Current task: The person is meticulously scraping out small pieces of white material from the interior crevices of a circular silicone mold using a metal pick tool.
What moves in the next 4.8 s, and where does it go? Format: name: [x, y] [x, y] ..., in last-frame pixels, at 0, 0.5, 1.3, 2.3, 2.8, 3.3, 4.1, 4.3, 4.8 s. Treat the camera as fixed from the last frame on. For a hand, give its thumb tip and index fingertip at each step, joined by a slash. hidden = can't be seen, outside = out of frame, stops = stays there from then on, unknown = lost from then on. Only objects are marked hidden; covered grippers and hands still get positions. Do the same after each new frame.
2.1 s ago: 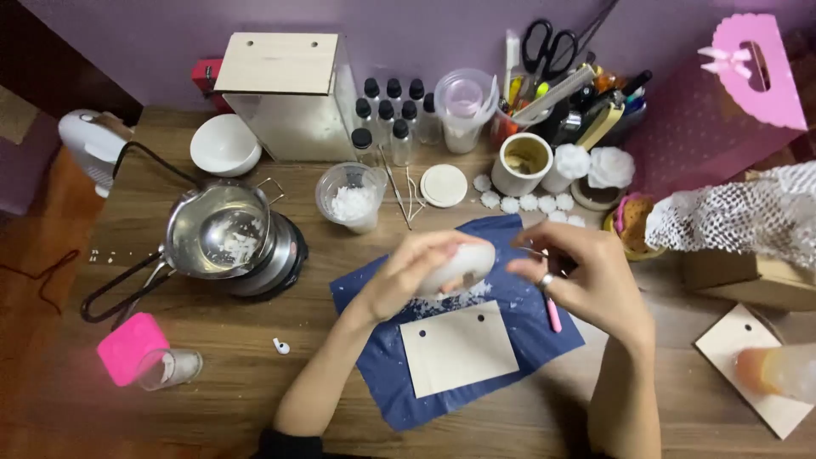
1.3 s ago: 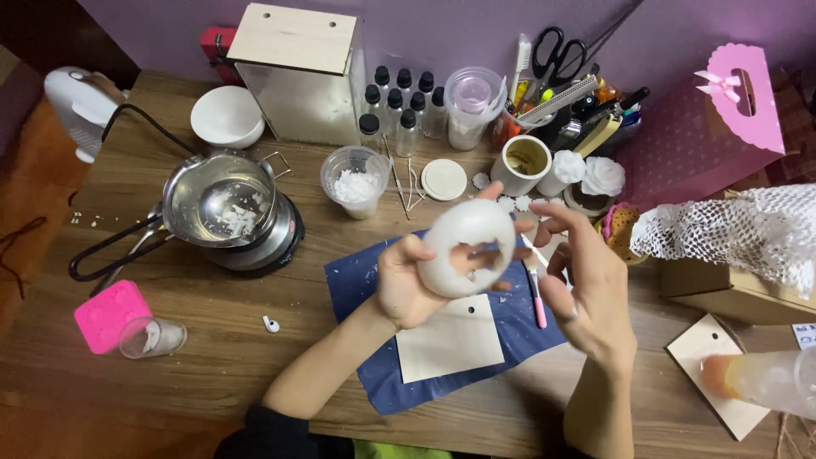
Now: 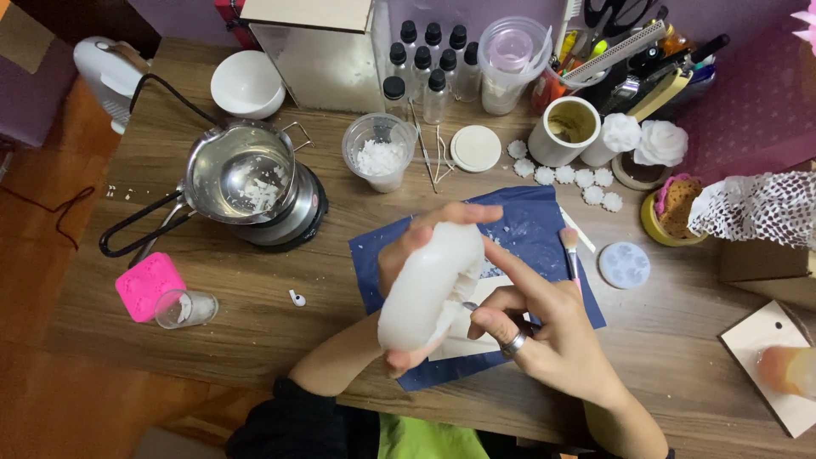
white ring-shaped mold: [430, 288] [437, 297] [425, 271] [424, 256] [416, 241] [429, 225] [441, 228] [439, 226] [441, 242]
metal pick tool: [507, 317] [504, 316] [495, 316] [497, 311] [496, 306] [517, 293] [512, 314] stops
left hand: [384, 369]/[418, 238] [392, 372]/[432, 256] [366, 331]/[409, 222] [357, 302]/[413, 197] [343, 259]/[411, 173] [356, 230]/[450, 157] [378, 231]/[464, 163] [378, 233]/[459, 161] [379, 264]/[459, 176]
right hand: [477, 315]/[479, 241] [476, 316]/[475, 230] [475, 316]/[461, 273] [473, 307]/[468, 293] [473, 297]/[463, 289] [499, 278]/[462, 285] [498, 274]/[470, 290] [490, 271]/[455, 275] [504, 284]/[454, 279]

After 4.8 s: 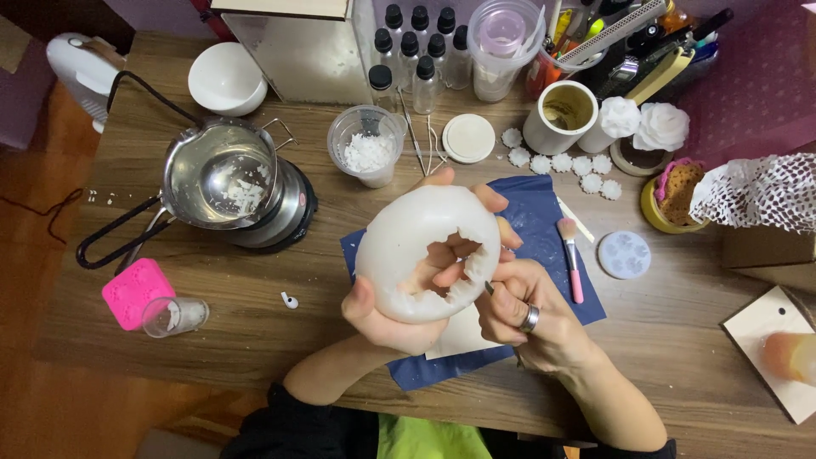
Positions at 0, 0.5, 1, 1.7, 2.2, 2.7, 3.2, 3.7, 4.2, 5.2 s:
white ring-shaped mold: [428, 254] [429, 251] [426, 257] [414, 253] [409, 250] [409, 241] [411, 237] [413, 234] [410, 228] [402, 243]
metal pick tool: [505, 324] [503, 322] [498, 330] [487, 334] [479, 335] [474, 329] [471, 325] [472, 323] [474, 317] [485, 320]
left hand: [361, 282]/[446, 180] [364, 278]/[451, 179] [359, 289]/[450, 188] [339, 274]/[437, 183] [329, 260]/[436, 180] [330, 247]/[441, 173] [335, 239]/[443, 172] [339, 235]/[443, 173] [338, 231]/[435, 162] [326, 267]/[401, 169]
right hand: [497, 295]/[445, 288] [495, 295]/[450, 286] [489, 303]/[452, 297] [475, 309]/[435, 294] [467, 317]/[431, 295] [461, 312]/[426, 293] [458, 307]/[425, 286] [456, 304]/[420, 283] [456, 298]/[430, 284] [464, 310]/[433, 267]

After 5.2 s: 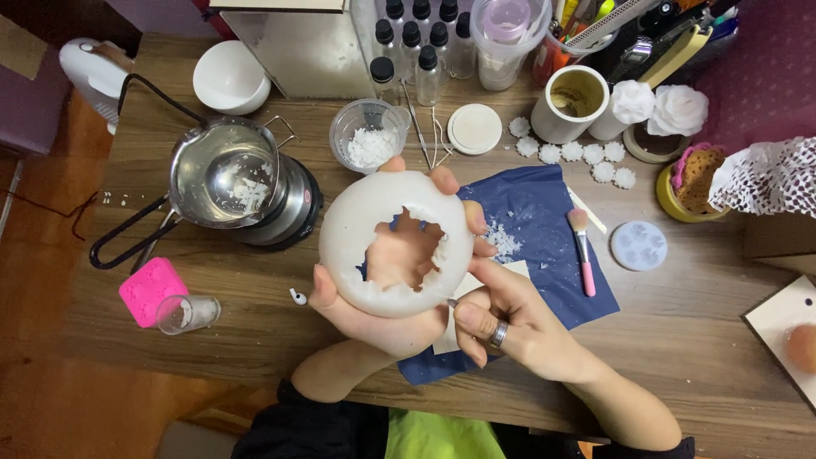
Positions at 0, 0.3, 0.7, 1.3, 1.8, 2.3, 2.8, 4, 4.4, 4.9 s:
white ring-shaped mold: [396, 244] [396, 245] [398, 262] [399, 258] [378, 241] [384, 237] [389, 243] [394, 263] [393, 262] [447, 212]
metal pick tool: [485, 320] [485, 320] [494, 317] [497, 309] [497, 297] [494, 302] [500, 306] [506, 315] [505, 309] [531, 278]
left hand: [319, 270]/[395, 168] [319, 272]/[397, 172] [327, 317]/[389, 197] [338, 322]/[400, 197] [308, 283]/[369, 166] [319, 281]/[383, 171] [327, 290]/[397, 175] [338, 334]/[395, 203] [353, 344]/[394, 206] [427, 224]/[512, 167]
right hand: [462, 311]/[432, 266] [465, 313]/[432, 262] [469, 312]/[444, 284] [466, 298]/[435, 280] [464, 285]/[448, 304] [469, 290]/[458, 299] [465, 293]/[458, 306] [460, 310]/[465, 341] [468, 304]/[463, 339] [480, 264]/[485, 289]

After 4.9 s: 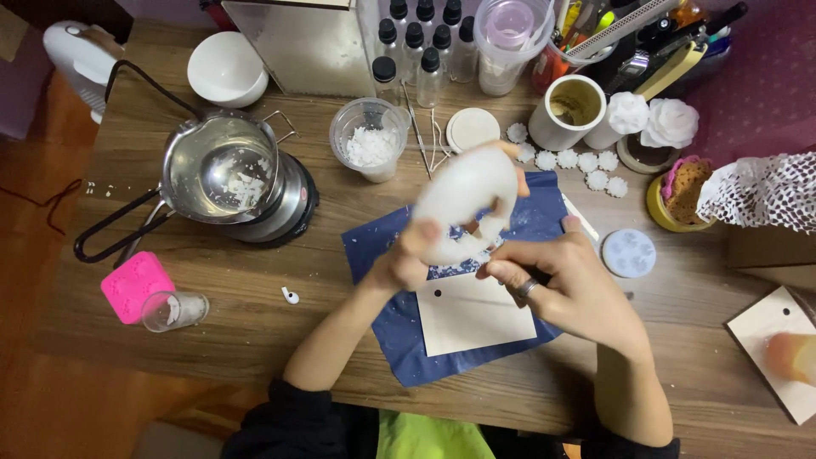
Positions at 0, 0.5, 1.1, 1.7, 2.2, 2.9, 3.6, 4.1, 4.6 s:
white ring-shaped mold: [464, 205] [443, 202] [424, 195] [429, 200] [437, 206] [463, 229] [454, 222] [489, 238] [498, 236]
metal pick tool: [538, 275] hidden hidden [612, 296] [606, 297] [573, 304] [586, 300] [647, 294] [655, 275]
left hand: [447, 216]/[529, 164] [387, 188]/[470, 143] [362, 184]/[455, 129] [369, 188]/[458, 134] [377, 195]/[467, 139] [407, 212]/[501, 173] [388, 204]/[489, 165] [449, 224]/[537, 188] [453, 212]/[544, 186]
right hand: [488, 260]/[492, 285] [529, 272]/[480, 234] [549, 275]/[513, 260] [536, 268]/[537, 258] [533, 279]/[525, 240] [521, 300]/[488, 266] [584, 320]/[526, 250] [577, 279]/[568, 256] [650, 297]/[591, 239]

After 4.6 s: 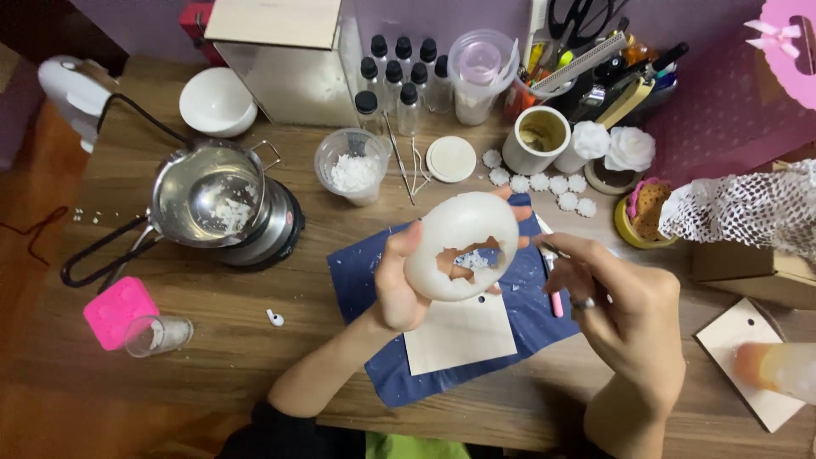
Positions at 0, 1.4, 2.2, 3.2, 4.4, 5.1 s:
white ring-shaped mold: [463, 246] [495, 255] [459, 290] [458, 222] [440, 222] [431, 222]
metal pick tool: [602, 278] [587, 347] outside [552, 291] [506, 307] [507, 310]
left hand: [420, 224]/[504, 202] [476, 282]/[504, 297] [457, 299]/[426, 305] [431, 214]/[448, 253] [476, 303]/[453, 263] [467, 273]/[454, 253]
right hand: [600, 299]/[545, 247] [505, 336]/[508, 328] [470, 419]/[498, 446] [500, 275]/[482, 251] [509, 282]/[479, 260] [509, 291]/[484, 259]

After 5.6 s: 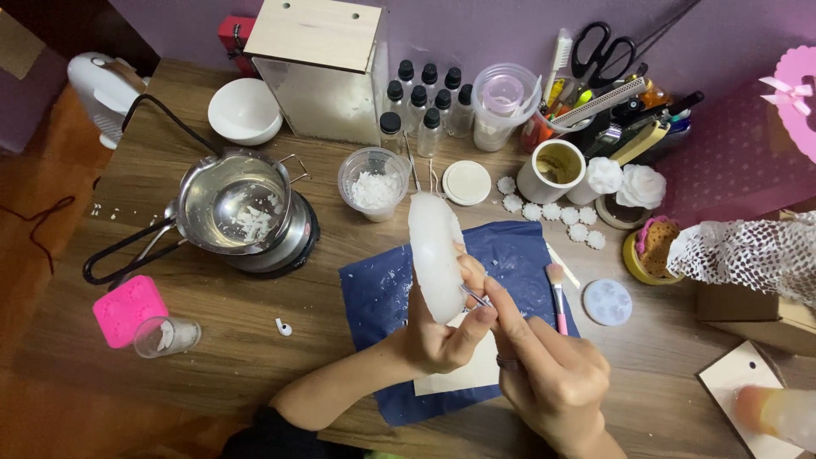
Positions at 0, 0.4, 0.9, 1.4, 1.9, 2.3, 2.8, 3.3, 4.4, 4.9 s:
white ring-shaped mold: [437, 258] [475, 265] [474, 260] [467, 247] [462, 253] [459, 261] [445, 237] [449, 239] [436, 262] [441, 237]
metal pick tool: [523, 339] [569, 340] [566, 323] [558, 326] [550, 348] [528, 353] [527, 352] [511, 347] [507, 359] [492, 326]
left hand: [490, 310]/[483, 293] [504, 311]/[484, 303] [510, 296]/[499, 282] [476, 292]/[477, 264] [512, 323]/[480, 275] [500, 315]/[482, 298] [495, 316]/[469, 273] [499, 325]/[471, 281] [479, 310]/[462, 265] [472, 280]/[463, 269]
right hand: [511, 314]/[496, 289] [535, 325]/[523, 291] [521, 301]/[510, 292] [529, 312]/[514, 297] [522, 320]/[509, 296] [504, 336]/[491, 311] [506, 344]/[497, 311] [497, 342]/[490, 313] [486, 355]/[478, 344] [477, 315]/[470, 315]

